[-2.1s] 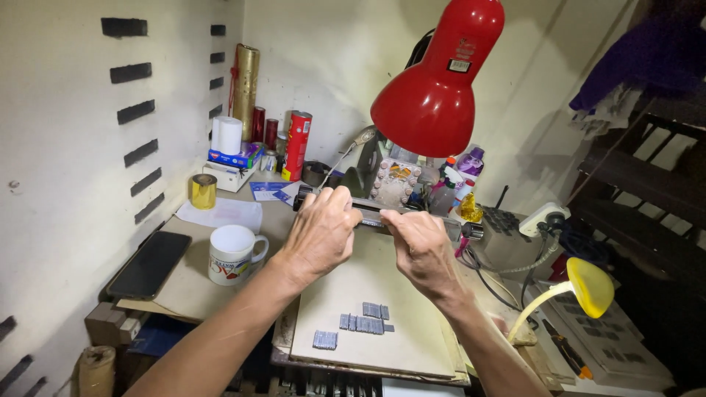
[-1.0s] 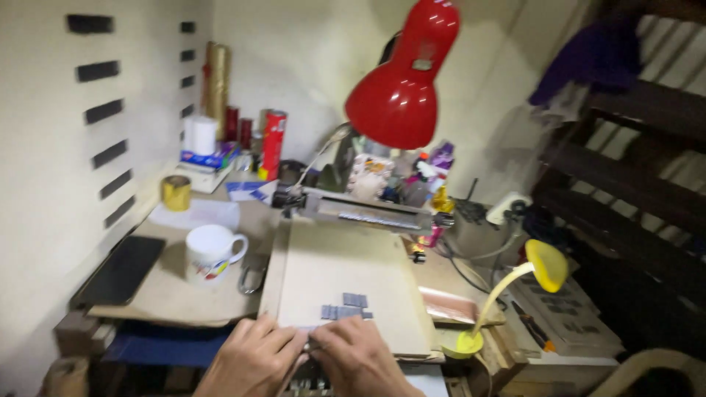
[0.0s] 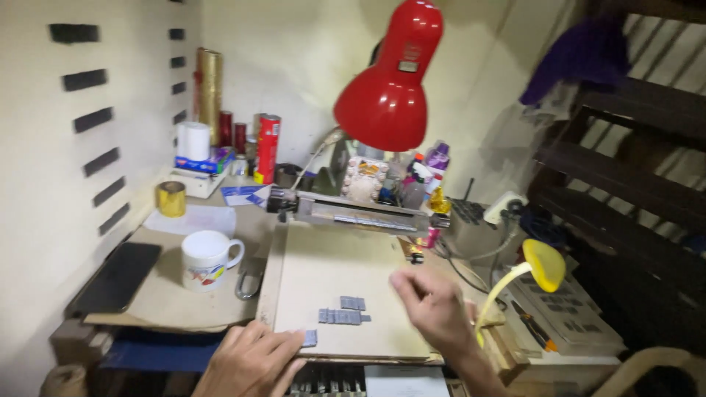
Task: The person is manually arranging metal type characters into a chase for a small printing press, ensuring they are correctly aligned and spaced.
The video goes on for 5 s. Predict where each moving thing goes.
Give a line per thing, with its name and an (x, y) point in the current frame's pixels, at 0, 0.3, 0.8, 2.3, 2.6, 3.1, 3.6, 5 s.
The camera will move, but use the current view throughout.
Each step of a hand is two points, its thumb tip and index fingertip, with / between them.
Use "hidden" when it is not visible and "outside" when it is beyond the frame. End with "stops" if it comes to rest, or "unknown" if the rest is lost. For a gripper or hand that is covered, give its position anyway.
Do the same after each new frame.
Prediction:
small block of metal type: (307, 337) (307, 337) (304, 347) (329, 210) (323, 214) stops
left hand: (303, 356)/(301, 338) (302, 365)/(300, 341) (297, 352)/(287, 369) (325, 222)/(321, 215) (304, 244)/(313, 232) (325, 308)/(326, 292) (330, 317)/(325, 297) (330, 315)/(322, 300)
right hand: (393, 281)/(389, 282) (324, 361)/(317, 331) (311, 366)/(306, 355) (345, 218)/(336, 199) (446, 211)/(436, 196) (455, 213)/(449, 208) (448, 219)/(451, 201) (379, 225)/(376, 219)

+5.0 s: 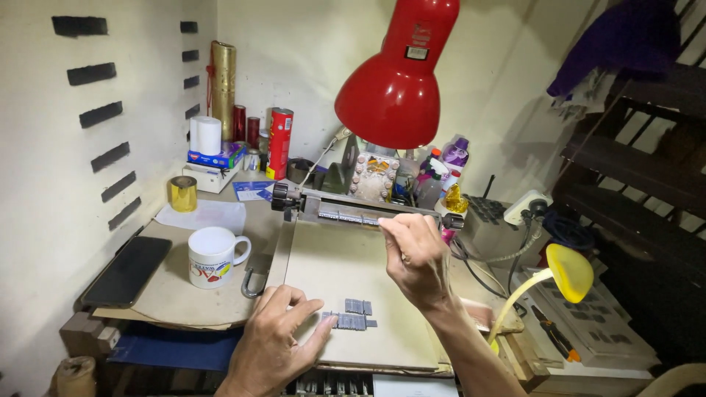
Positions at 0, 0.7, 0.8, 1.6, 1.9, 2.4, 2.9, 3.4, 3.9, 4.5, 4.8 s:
flat gray metal spacer: hidden hidden hidden hidden hidden hidden hidden (260, 278) (256, 278) (250, 278) (237, 266)
left hand: (333, 323)/(325, 307) (328, 323)/(321, 307) (328, 322)/(321, 306) (330, 322)/(322, 306) (329, 320)/(322, 306) (290, 296)/(291, 284) (243, 336)/(249, 324) (243, 302)/(262, 275) (230, 321)/(255, 295) (271, 312)/(277, 305) (235, 269)/(239, 257)
right hand: (387, 228)/(384, 222) (390, 227)/(386, 218) (383, 231)/(376, 224) (458, 224)/(458, 205) (467, 214)/(462, 211) (375, 224)/(368, 219) (458, 225)/(453, 218) (459, 221)/(448, 211) (460, 217)/(447, 210) stops

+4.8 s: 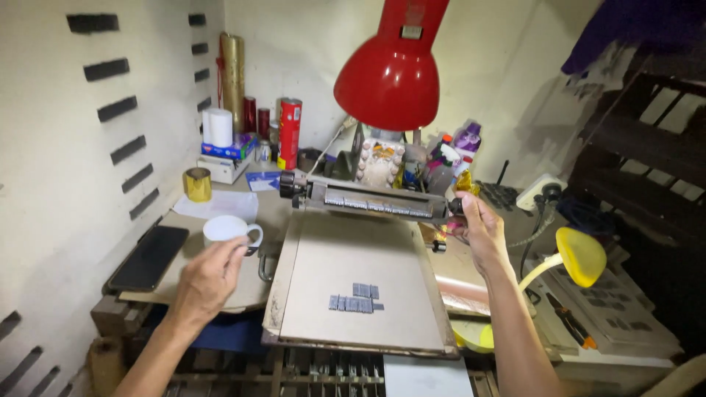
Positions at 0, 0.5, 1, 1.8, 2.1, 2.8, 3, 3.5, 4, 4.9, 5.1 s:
flat gray metal spacer: (249, 250) (373, 159) hidden hidden hidden hidden hidden hidden hidden hidden hidden
left hand: (248, 253)/(252, 242) (376, 161)/(377, 162) (378, 173)/(373, 178) (376, 174)/(369, 176) (378, 174)/(372, 171) (375, 175)/(371, 175) (374, 176)/(371, 177) (373, 174)/(366, 176) (377, 176)/(369, 178) (377, 176)/(374, 179) (378, 177)/(375, 181)
right hand: (467, 198)/(459, 195) (470, 196)/(460, 192) (468, 196)/(458, 191) (469, 196)/(460, 191) (467, 202)/(461, 193) (458, 209)/(461, 196) (464, 202)/(461, 194) (463, 200)/(461, 192) (464, 202)/(462, 192) (467, 192)/(460, 212) (465, 202)/(458, 198)

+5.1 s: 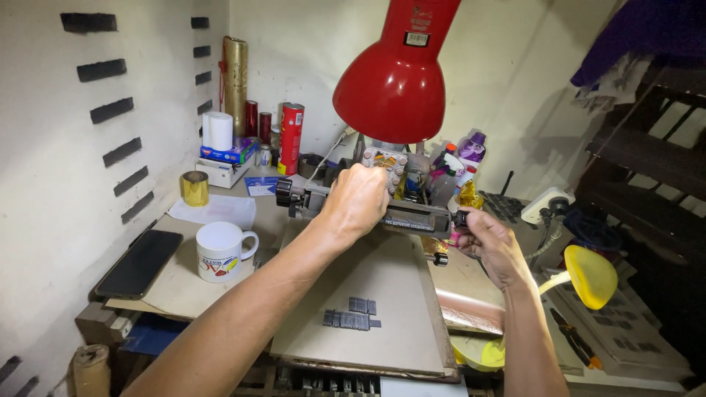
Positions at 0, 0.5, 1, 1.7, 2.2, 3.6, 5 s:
left hand: (379, 190)/(375, 193) (383, 192)/(380, 197) (386, 191)/(379, 195) (386, 189)/(380, 193) (384, 191)/(380, 194) (386, 187)/(380, 190) (349, 159)/(345, 165)
right hand: (469, 216)/(461, 212) (468, 218)/(460, 212) (454, 228)/(469, 204) (414, 219)/(401, 217) (425, 221)/(417, 218) (472, 211)/(461, 209) (469, 213)/(456, 227)

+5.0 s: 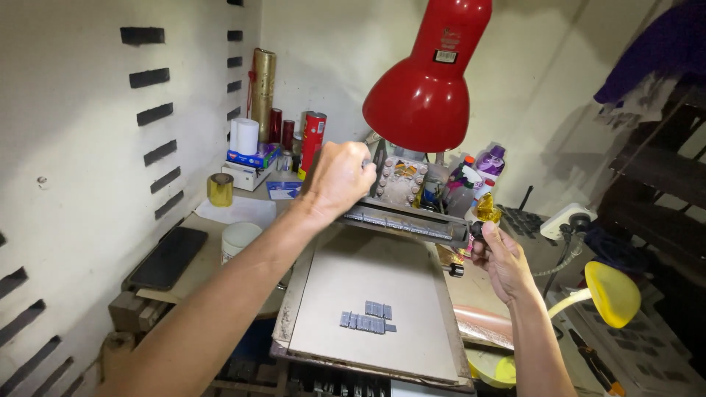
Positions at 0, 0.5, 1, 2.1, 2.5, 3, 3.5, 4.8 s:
flat gray metal spacer: (365, 165) (359, 175) (353, 184) (358, 185) (359, 186) (358, 185) (357, 185) (355, 204)
left hand: (371, 166)/(367, 172) (372, 168)/(365, 172) (358, 185)/(353, 191) (361, 188)/(360, 189) (361, 188)/(360, 192) (368, 189)/(365, 194) (358, 185)/(354, 193) (367, 192)/(365, 192)
right hand: (487, 224)/(473, 237) (488, 223)/(475, 238) (489, 224)/(479, 239) (485, 232)/(479, 221) stops

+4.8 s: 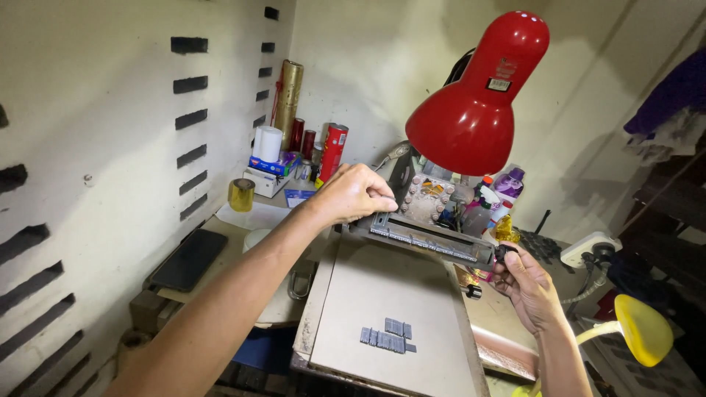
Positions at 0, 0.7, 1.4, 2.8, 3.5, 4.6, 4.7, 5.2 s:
left hand: (396, 208)/(392, 208) (395, 203)/(395, 203) (390, 218)/(394, 213) (395, 208)/(400, 203) (393, 207)/(396, 203) (398, 203)/(395, 202) (393, 195)/(390, 195) (390, 195)/(394, 188)
right hand: (509, 257)/(500, 244) (508, 258)/(499, 244) (509, 256)/(502, 245) (508, 254)/(502, 243) (385, 236)/(377, 236) (414, 263)/(411, 250) (396, 245)/(394, 242) (392, 240)/(381, 237)

